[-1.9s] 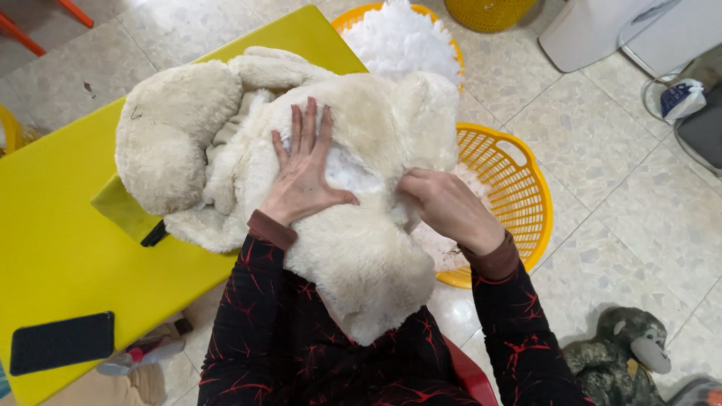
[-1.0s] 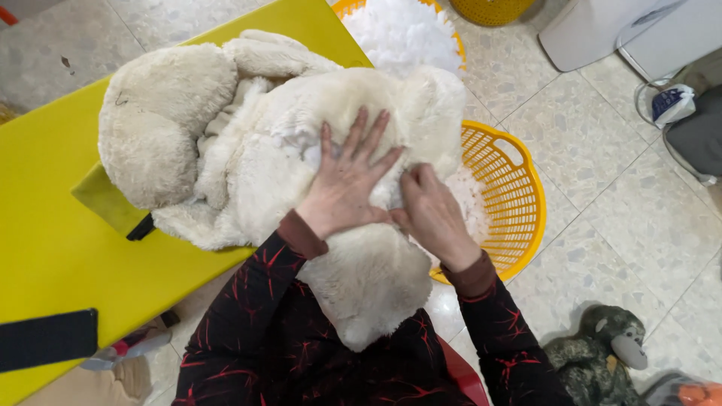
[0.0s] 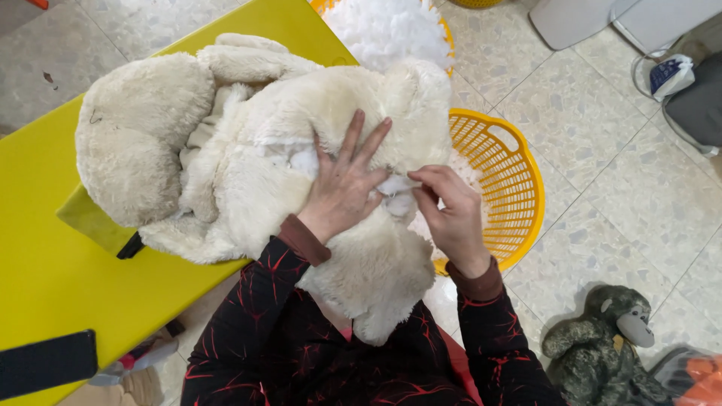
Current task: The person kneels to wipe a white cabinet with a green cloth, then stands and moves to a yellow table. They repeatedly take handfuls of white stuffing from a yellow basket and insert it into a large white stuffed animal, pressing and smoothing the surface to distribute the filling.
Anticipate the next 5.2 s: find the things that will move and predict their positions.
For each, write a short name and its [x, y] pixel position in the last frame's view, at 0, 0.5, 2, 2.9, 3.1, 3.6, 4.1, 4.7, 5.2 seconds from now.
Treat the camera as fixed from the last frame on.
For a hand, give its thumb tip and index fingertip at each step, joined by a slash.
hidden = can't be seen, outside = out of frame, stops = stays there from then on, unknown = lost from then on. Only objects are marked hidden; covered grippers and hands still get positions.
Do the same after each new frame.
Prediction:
large cream plush animal: [280, 169] [283, 167] [288, 171] [307, 171] [297, 171] [291, 171] [280, 175] [278, 181] [274, 174]
tuft of white stuffing: [399, 183] [529, 182] hidden hidden hidden hidden hidden hidden hidden
tuft of white stuffing: hidden hidden hidden hidden hidden hidden hidden [373, 179] [406, 181]
left hand: [378, 196]/[377, 185] [377, 196]/[379, 177] [384, 184]/[385, 175] [421, 180]/[439, 144] [389, 226]/[390, 140] [366, 164]/[363, 161] [383, 188]/[375, 133] [348, 158]/[353, 114] [355, 160]/[352, 114]
right hand: [417, 192]/[414, 177] [539, 184]/[551, 174] [350, 213]/[386, 163] [341, 207]/[374, 164] [343, 209]/[379, 158] [358, 207]/[384, 159] [362, 205]/[387, 156] [387, 186]/[391, 185] [423, 189]/[421, 185]

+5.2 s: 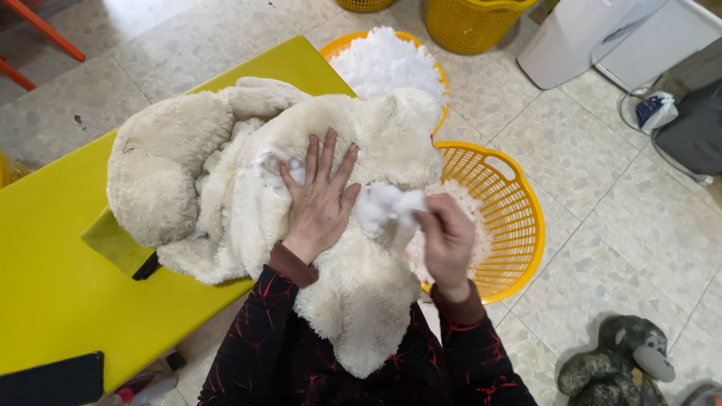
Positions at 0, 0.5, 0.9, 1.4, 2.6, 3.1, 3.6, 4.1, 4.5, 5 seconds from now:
large cream plush animal: [284, 197] [291, 189] [290, 190] [287, 192] [292, 189] stops
tuft of white stuffing: [404, 203] [523, 211] hidden hidden hidden hidden hidden hidden hidden hidden
tuft of white stuffing: hidden hidden hidden hidden [371, 226] [390, 221] [509, 220] hidden hidden hidden
tuft of white stuffing: hidden hidden hidden hidden hidden hidden hidden [377, 208] [368, 204] [477, 209]
left hand: [357, 185]/[355, 144] [357, 188]/[359, 148] [350, 193]/[357, 151] [372, 212]/[360, 151] [387, 250]/[390, 189] [375, 235]/[388, 179] [364, 226]/[373, 205] [367, 221]/[361, 203] [351, 203]/[360, 196] [452, 205]/[477, 192]
right hand: [420, 211]/[418, 207] [530, 222]/[532, 218] [430, 224]/[432, 206] [401, 202]/[399, 201] [379, 219]/[378, 211] [407, 227]/[408, 225] [523, 214]/[517, 218] [349, 236]/[389, 181] [339, 210]/[347, 190] [345, 212]/[352, 185]

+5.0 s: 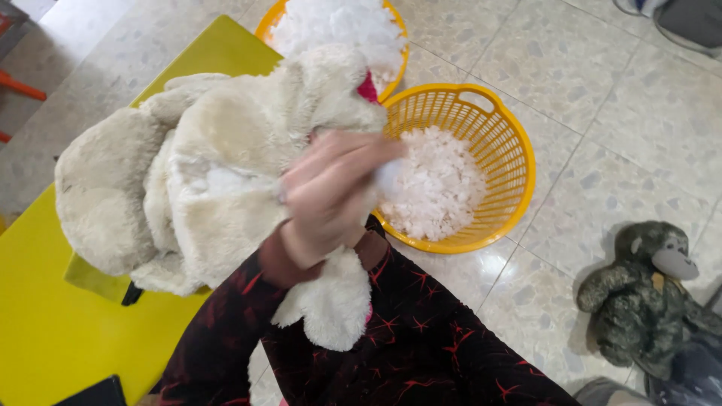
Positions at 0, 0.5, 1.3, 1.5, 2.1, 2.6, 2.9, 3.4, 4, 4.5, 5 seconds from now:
large cream plush animal: [231, 186] [233, 182] [217, 190] [212, 197] [215, 200] [211, 203] [208, 204] [200, 196] [211, 203] stops
tuft of white stuffing: hidden hidden [302, 187] [301, 189] [315, 190] [455, 158] [477, 175] hidden hidden hidden hidden
tuft of white stuffing: hidden hidden hidden hidden hidden hidden hidden [296, 193] [303, 200] [298, 194] [366, 194]
left hand: [366, 177]/[382, 158] [334, 164]/[334, 133] [320, 216]/[305, 158] [319, 217]/[298, 152] [295, 197]/[300, 193] [312, 206]/[306, 181] [323, 222]/[309, 171] [234, 175]/[244, 163] [299, 216]/[301, 183] [287, 206]/[289, 188] [297, 206]/[295, 186]
right hand: [294, 197]/[293, 168] [294, 199]/[291, 166] [313, 197]/[305, 182] [314, 199]/[304, 182] [318, 191]/[321, 193] [465, 158]/[465, 154] [474, 185]/[489, 167] [333, 198]/[325, 178] [312, 194]/[314, 195] [309, 202]/[307, 198] [407, 194]/[399, 192]

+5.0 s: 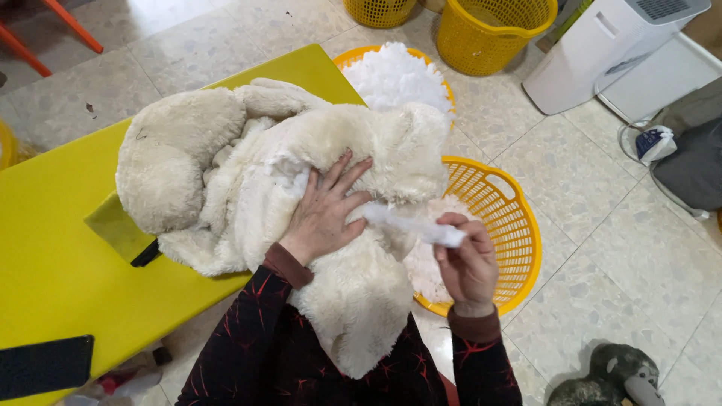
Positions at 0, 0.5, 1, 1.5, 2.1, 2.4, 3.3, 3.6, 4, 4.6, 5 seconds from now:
large cream plush animal: [291, 203] [292, 198] [295, 198] [290, 197] [295, 197] [304, 194] [295, 192] [296, 191] [306, 199] [303, 188] [303, 196]
tuft of white stuffing: [429, 230] [497, 256] hidden hidden hidden hidden hidden hidden hidden hidden hidden
tuft of white stuffing: hidden hidden hidden [381, 224] [537, 215] hidden hidden hidden hidden hidden hidden
tuft of white stuffing: hidden hidden hidden hidden hidden hidden hidden hidden [347, 207] [524, 230] hidden
left hand: [362, 223]/[366, 205] [361, 233]/[376, 179] [362, 242]/[379, 185] [380, 245]/[388, 189] [371, 231]/[371, 218] [341, 200]/[358, 187] [351, 220]/[342, 206] [348, 217]/[347, 212] [337, 207]/[343, 196] [495, 232]/[511, 187] [337, 194]/[336, 186]
right hand: [466, 240]/[460, 236] [499, 271]/[523, 254] [364, 230]/[375, 202] [387, 222]/[385, 223] [532, 223]/[542, 214] [413, 243]/[413, 223] [378, 218]/[361, 177] [330, 244]/[361, 175] [328, 235]/[342, 181] [328, 230]/[342, 176] [323, 234]/[353, 171]

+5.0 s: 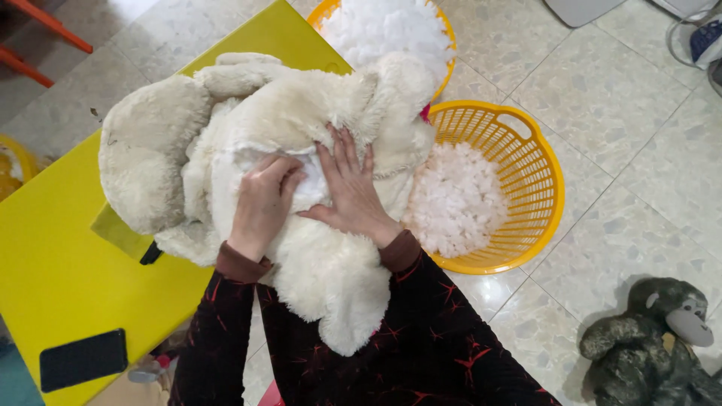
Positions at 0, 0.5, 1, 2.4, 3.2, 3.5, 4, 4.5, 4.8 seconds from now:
large cream plush animal: [269, 178] [261, 190] [261, 185] [252, 185] [242, 190] [243, 186] [249, 184] [257, 176] [259, 173]
tuft of white stuffing: hidden hidden hidden hidden [316, 146] [333, 159] [514, 171] hidden hidden
left hand: [302, 172]/[299, 163] [301, 194]/[303, 189] [280, 164]/[285, 165] [294, 193]/[280, 147] [331, 198]/[301, 112] [333, 199]/[297, 102] [323, 192]/[295, 104] [336, 198]/[349, 153] [324, 188]/[336, 141]
right hand: [301, 214]/[323, 141] [302, 217]/[326, 142] [302, 218]/[327, 143] [320, 185]/[304, 170] [320, 151]/[319, 143] [336, 159]/[329, 154] [519, 172]/[522, 161] [372, 194]/[362, 182] [360, 198]/[362, 178]

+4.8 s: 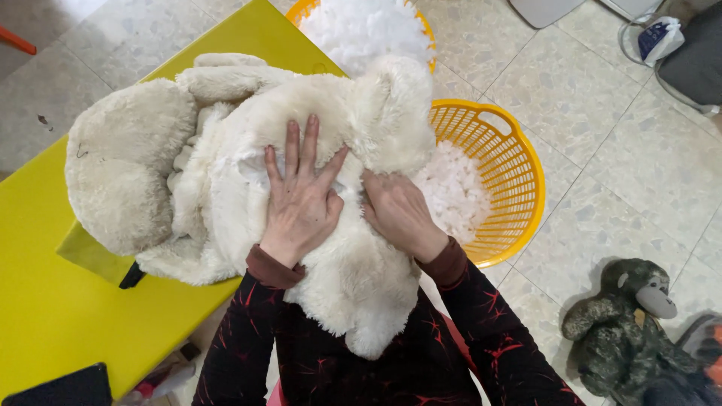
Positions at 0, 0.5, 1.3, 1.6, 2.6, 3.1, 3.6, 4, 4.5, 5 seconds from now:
tuft of white stuffing: hidden [389, 189] [523, 189] hidden hidden hidden hidden hidden hidden hidden
tuft of white stuffing: hidden hidden [381, 188] [381, 188] [568, 182] hidden hidden hidden hidden hidden
tuft of white stuffing: hidden hidden hidden hidden hidden hidden hidden [369, 196] [500, 190] hidden
left hand: [333, 196]/[344, 148] [365, 220]/[344, 141] [371, 202]/[387, 167] [355, 189]/[385, 154] [357, 175]/[372, 151] [357, 181]/[377, 151] [359, 175]/[372, 148] [366, 205]/[381, 163] [355, 191]/[351, 190] [362, 199]/[357, 192]
right hand: [368, 204]/[369, 184] [412, 201]/[404, 197] [509, 189]/[510, 180] [433, 211]/[436, 185] [555, 185]/[551, 179] [379, 213]/[372, 202] [369, 207]/[368, 203] [383, 199]/[378, 194] [525, 187]/[514, 180] [398, 224]/[430, 166]

